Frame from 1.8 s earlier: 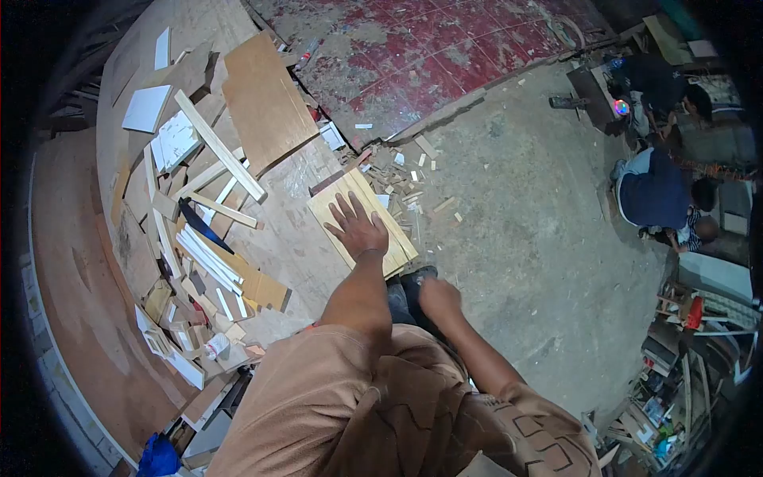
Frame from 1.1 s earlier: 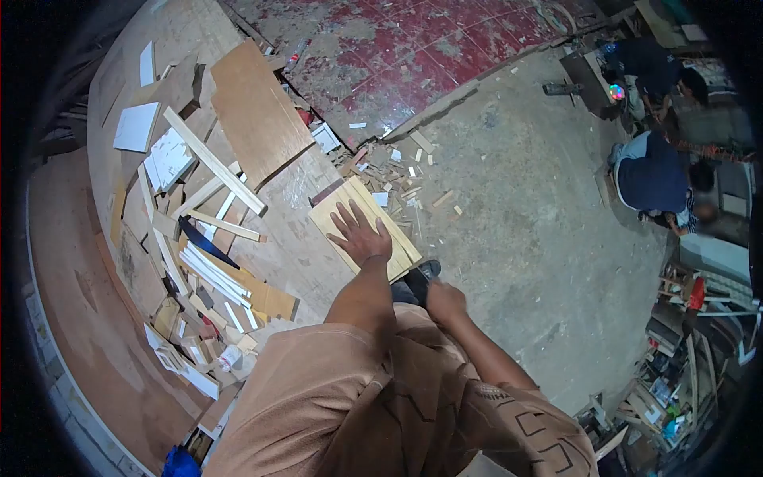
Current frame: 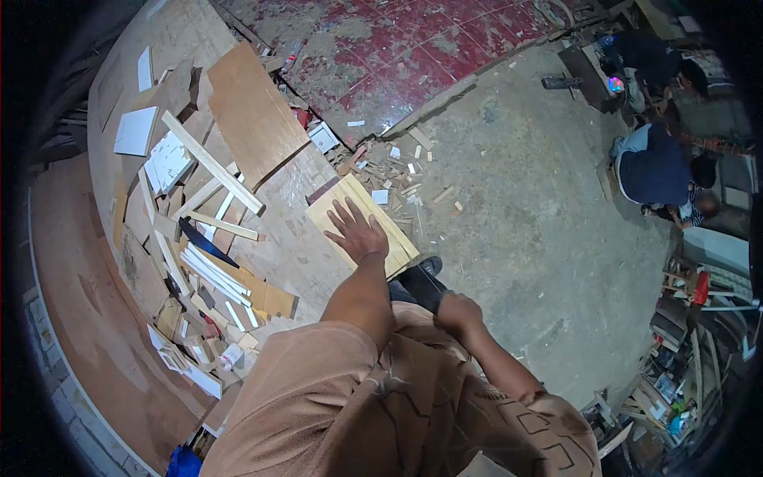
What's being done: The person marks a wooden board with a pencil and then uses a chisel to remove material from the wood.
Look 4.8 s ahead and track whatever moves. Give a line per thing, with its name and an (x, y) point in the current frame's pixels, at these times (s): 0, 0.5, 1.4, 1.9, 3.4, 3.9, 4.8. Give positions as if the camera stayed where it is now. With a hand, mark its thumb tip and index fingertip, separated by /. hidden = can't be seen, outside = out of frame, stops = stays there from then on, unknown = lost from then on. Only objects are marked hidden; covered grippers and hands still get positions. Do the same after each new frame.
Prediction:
hand saw with dark blade: (432, 279) (414, 265) (412, 272) (413, 281) (421, 278) (422, 275) (432, 285)
right hand: (443, 298)/(444, 296) (421, 277)/(423, 279) (422, 282)/(424, 282) (428, 286)/(429, 287) (434, 290)/(435, 293) (435, 292)/(435, 291) (444, 307)/(445, 306)

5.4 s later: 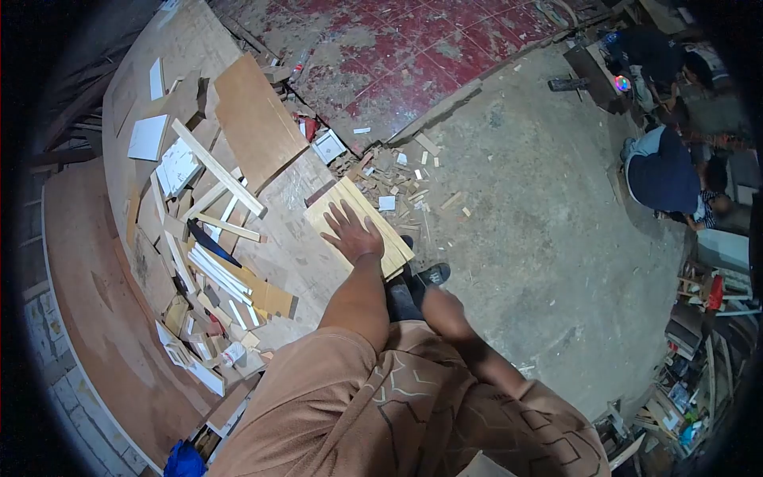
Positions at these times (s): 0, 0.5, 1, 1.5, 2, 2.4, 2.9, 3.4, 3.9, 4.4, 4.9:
hand saw with dark blade: (416, 280) (414, 279) (412, 280) (411, 278) (413, 277) (425, 287) (430, 291) (430, 294) (427, 294) stops
right hand: (429, 298)/(431, 300) (429, 297)/(431, 299) (427, 298)/(429, 298) (425, 291)/(428, 292) (425, 294)/(427, 297) (437, 308)/(437, 309) (446, 313)/(447, 315) (447, 319)/(449, 319) (441, 316)/(443, 316) stops

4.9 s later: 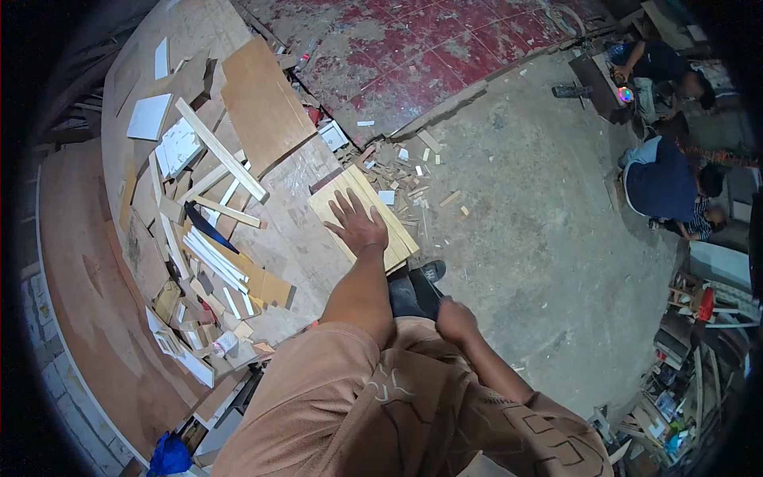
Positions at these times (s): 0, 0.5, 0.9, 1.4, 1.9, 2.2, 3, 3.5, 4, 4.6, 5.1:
hand saw with dark blade: (427, 284) (427, 282) (413, 262) (420, 270) (421, 267) (426, 266) (415, 262) (417, 265) (415, 262) (410, 259) (411, 254)
right hand: (443, 305)/(444, 305) (442, 304)/(443, 302) (418, 276)/(419, 279) (428, 291)/(430, 289) (431, 292)/(430, 294) (434, 288)/(433, 291) (418, 279)/(418, 282) (426, 285)/(428, 287) (422, 280)/(423, 284) (411, 275)/(412, 279) (413, 267)/(414, 271)

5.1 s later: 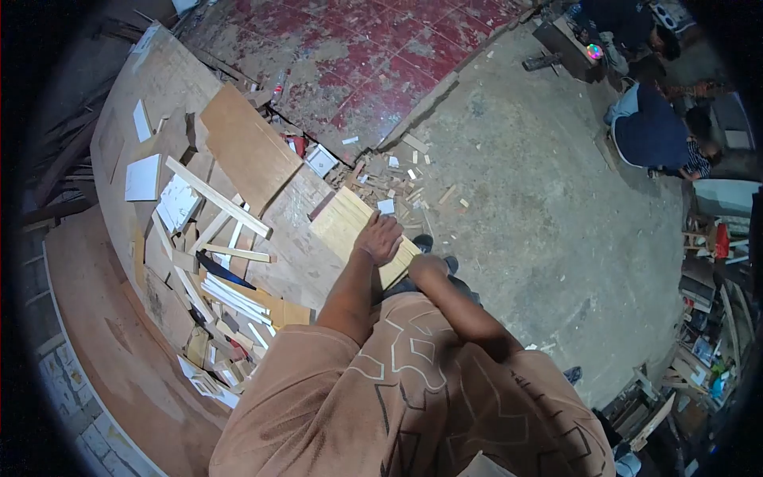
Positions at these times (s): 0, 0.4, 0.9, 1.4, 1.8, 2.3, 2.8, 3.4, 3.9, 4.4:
hand saw with dark blade: (415, 258) (420, 264) (423, 266) (419, 266) (422, 269) (422, 269) (427, 269) (427, 269) (424, 274) (422, 262)
right hand: (419, 270)/(421, 273) (432, 279)/(433, 280) (434, 280)/(436, 281) (427, 280)/(430, 283) (433, 287)/(434, 290) (432, 285)/(435, 288) (440, 285)/(442, 282) (440, 287)/(441, 284) (437, 299)/(439, 296) (431, 279)/(434, 282)

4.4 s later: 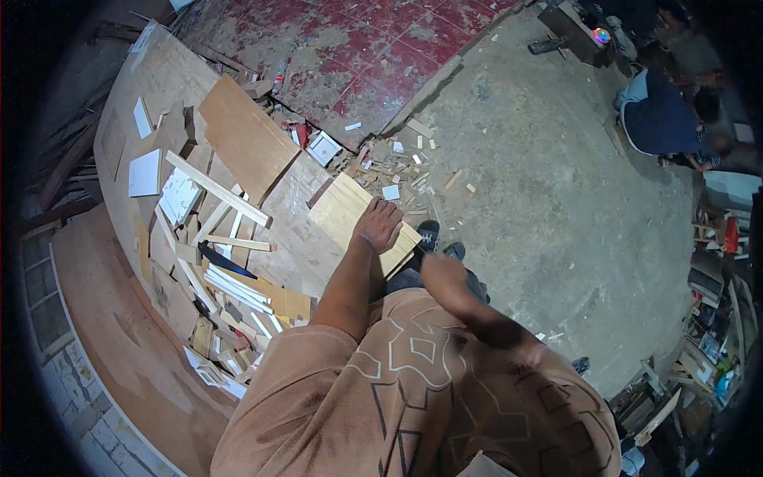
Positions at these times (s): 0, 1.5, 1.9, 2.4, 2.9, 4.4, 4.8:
right hand: (432, 266)/(435, 269) (427, 265)/(429, 266) (439, 272)/(441, 275) (444, 278)/(446, 278) (445, 282)/(447, 284) (430, 267)/(432, 269) (444, 275)/(445, 275)

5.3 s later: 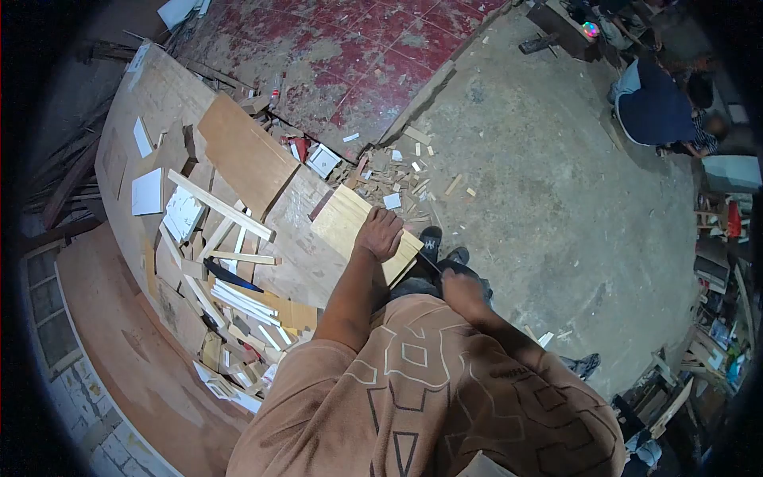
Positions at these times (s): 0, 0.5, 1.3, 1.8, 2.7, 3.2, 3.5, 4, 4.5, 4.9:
hand saw with dark blade: (430, 262) (426, 258) (480, 284) (454, 193) (358, 182) (318, 271) (292, 280) (253, 285) (238, 257) (236, 248)
narrow pale wooden strip: hidden hidden (382, 216) (382, 213) (330, 250) (326, 297) (265, 312) (229, 301) stops
left hand: (401, 234)/(400, 223) (402, 233)/(398, 225) (401, 234)/(399, 223) (405, 227)/(400, 217) (282, 278)/(304, 257) (333, 293)/(335, 286) (283, 324)/(285, 320) (244, 308)/(244, 307) (245, 289)/(230, 309) (246, 291)/(230, 309)
right hand: (448, 281)/(450, 279) (435, 272)/(440, 272) (485, 297)/(487, 297) (487, 238)/(496, 231) (403, 224)/(414, 216) (372, 282)/(379, 275) (339, 283)/(347, 283) (290, 290)/(297, 287) (275, 269)/(282, 267) (272, 262)/(282, 259)

